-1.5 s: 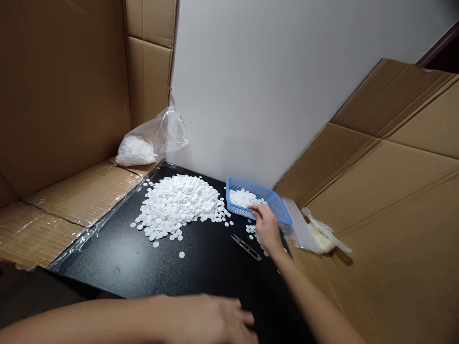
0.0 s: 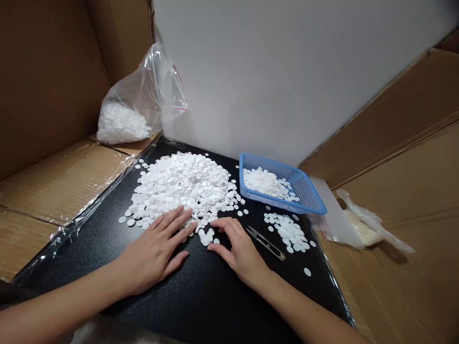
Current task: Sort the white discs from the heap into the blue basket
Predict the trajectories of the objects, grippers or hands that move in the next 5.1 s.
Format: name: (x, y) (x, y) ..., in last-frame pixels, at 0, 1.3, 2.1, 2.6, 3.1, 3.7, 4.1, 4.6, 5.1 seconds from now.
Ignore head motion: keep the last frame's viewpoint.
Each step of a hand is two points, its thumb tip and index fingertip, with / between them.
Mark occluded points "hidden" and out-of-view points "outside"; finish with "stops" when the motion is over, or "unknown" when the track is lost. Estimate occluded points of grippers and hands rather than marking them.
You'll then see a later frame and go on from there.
small batch of white discs: (207, 237) (212, 243) (211, 252) (213, 256) (220, 253) stops
left hand: (186, 250)/(198, 226) (194, 241)/(192, 246) (190, 238)/(190, 244) (196, 265)/(207, 261) (197, 235)/(192, 237) (196, 238)/(195, 241) (199, 244)/(199, 252) (196, 228)/(197, 231) (200, 242)/(197, 250)
right hand: (210, 243)/(208, 227) (227, 255)/(230, 260) (215, 245)/(208, 247) (218, 245)/(217, 251) (215, 236)/(210, 234) (224, 240)/(225, 247) (224, 234)/(219, 236) (223, 238)/(222, 242) (220, 240)/(220, 243)

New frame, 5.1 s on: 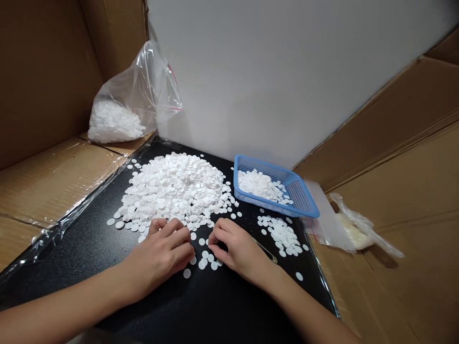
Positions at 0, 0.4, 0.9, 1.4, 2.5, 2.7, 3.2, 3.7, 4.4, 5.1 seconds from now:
left hand: (191, 247)/(188, 255) (184, 237)/(190, 242) (192, 240)/(190, 249) (188, 271)/(198, 259) (204, 285)/(210, 259) (202, 283)/(209, 255) (201, 287)/(208, 270) (198, 278)/(197, 278) (192, 271)/(195, 276) (193, 272)/(196, 275)
right hand: (212, 244)/(211, 248) (203, 244)/(201, 244) (219, 233)/(216, 237) (219, 236)/(209, 240) (226, 229)/(221, 232) (219, 234)/(213, 238) (211, 242)/(213, 245) (211, 225)/(208, 226) (212, 247)/(208, 243) (219, 230)/(219, 235)

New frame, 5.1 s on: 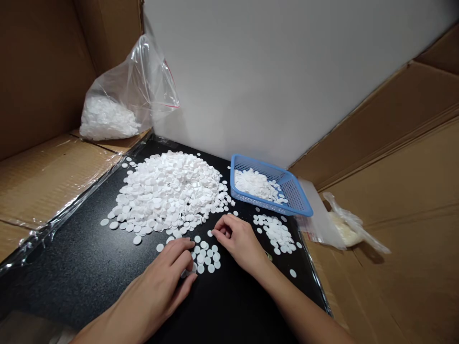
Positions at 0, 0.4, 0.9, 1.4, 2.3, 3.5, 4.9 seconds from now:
small batch of white discs: (207, 258) (206, 264) (201, 270) stops
left hand: (189, 272)/(192, 276) (198, 291)/(196, 278) (190, 274)/(188, 270) (192, 273)/(191, 272) (190, 270)/(191, 272) (190, 274)/(193, 270) (189, 270)/(191, 269)
right hand: (215, 230)/(216, 235) (207, 245)/(205, 250) (201, 227)/(200, 231) (203, 242)/(199, 251) (201, 246)/(198, 249) (202, 238)/(201, 238) (202, 238)/(200, 244)

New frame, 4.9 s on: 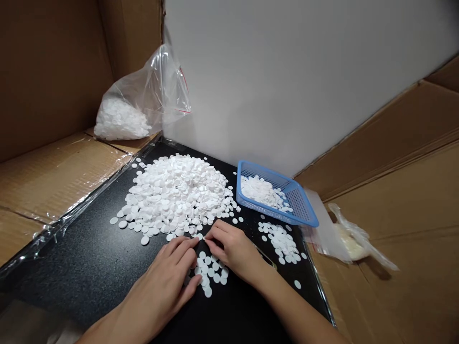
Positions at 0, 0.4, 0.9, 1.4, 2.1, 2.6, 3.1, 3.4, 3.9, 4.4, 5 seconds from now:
white disc: hidden hidden hidden hidden (190, 260) (219, 225) hidden hidden hidden hidden hidden
left hand: (195, 272)/(197, 271) (188, 261)/(191, 271) (189, 266)/(193, 270) (184, 255)/(188, 257) (192, 259)/(188, 265) (195, 264)/(197, 269) (196, 267)/(206, 263) (190, 264)/(197, 259) (191, 262)/(204, 247) (194, 264)/(203, 260) (193, 234)/(199, 240)
right hand: (209, 241)/(207, 247) (199, 241)/(200, 240) (207, 244)/(206, 253) (204, 241)/(200, 239) (193, 258)/(198, 258) (225, 228)/(222, 234) unknown

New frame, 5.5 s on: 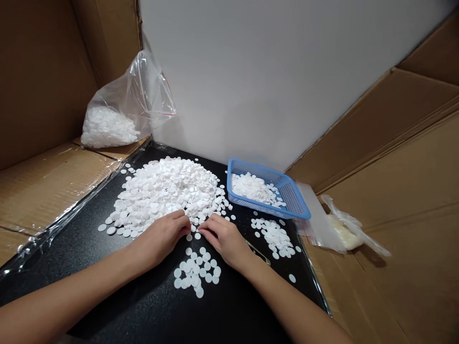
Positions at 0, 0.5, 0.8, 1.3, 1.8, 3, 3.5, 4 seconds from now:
left hand: (187, 227)/(188, 236) (183, 231)/(188, 239) (186, 236)/(188, 242) (178, 245)/(185, 257) (165, 283)/(183, 288) (185, 294)/(193, 280) unknown
right hand: (201, 229)/(198, 234) (201, 237)/(197, 237) (200, 237)/(200, 241) (200, 247)/(200, 250) (202, 234)/(201, 235) (197, 233)/(194, 233) (201, 241)/(201, 245) (195, 235)/(191, 237)

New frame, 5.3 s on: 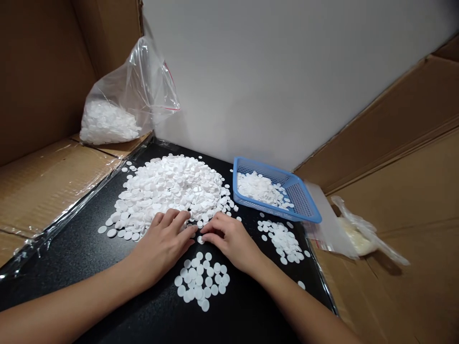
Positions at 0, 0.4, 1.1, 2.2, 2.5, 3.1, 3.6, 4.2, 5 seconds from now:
white disc: hidden hidden hidden (187, 250) (187, 252) (260, 231) hidden hidden hidden
left hand: (188, 234)/(194, 231) (188, 236)/(190, 241) (180, 237)/(186, 241) (143, 342)/(173, 332) outside outside outside/(203, 269) (188, 320)/(200, 282) (200, 247)/(198, 246)
right hand: (205, 234)/(203, 237) (202, 242)/(200, 247) (206, 243)/(206, 247) (193, 247)/(189, 246) (193, 248)/(193, 251) (260, 228)/(255, 231) (215, 243)/(199, 253) (209, 249)/(205, 248) (204, 254)/(205, 246)

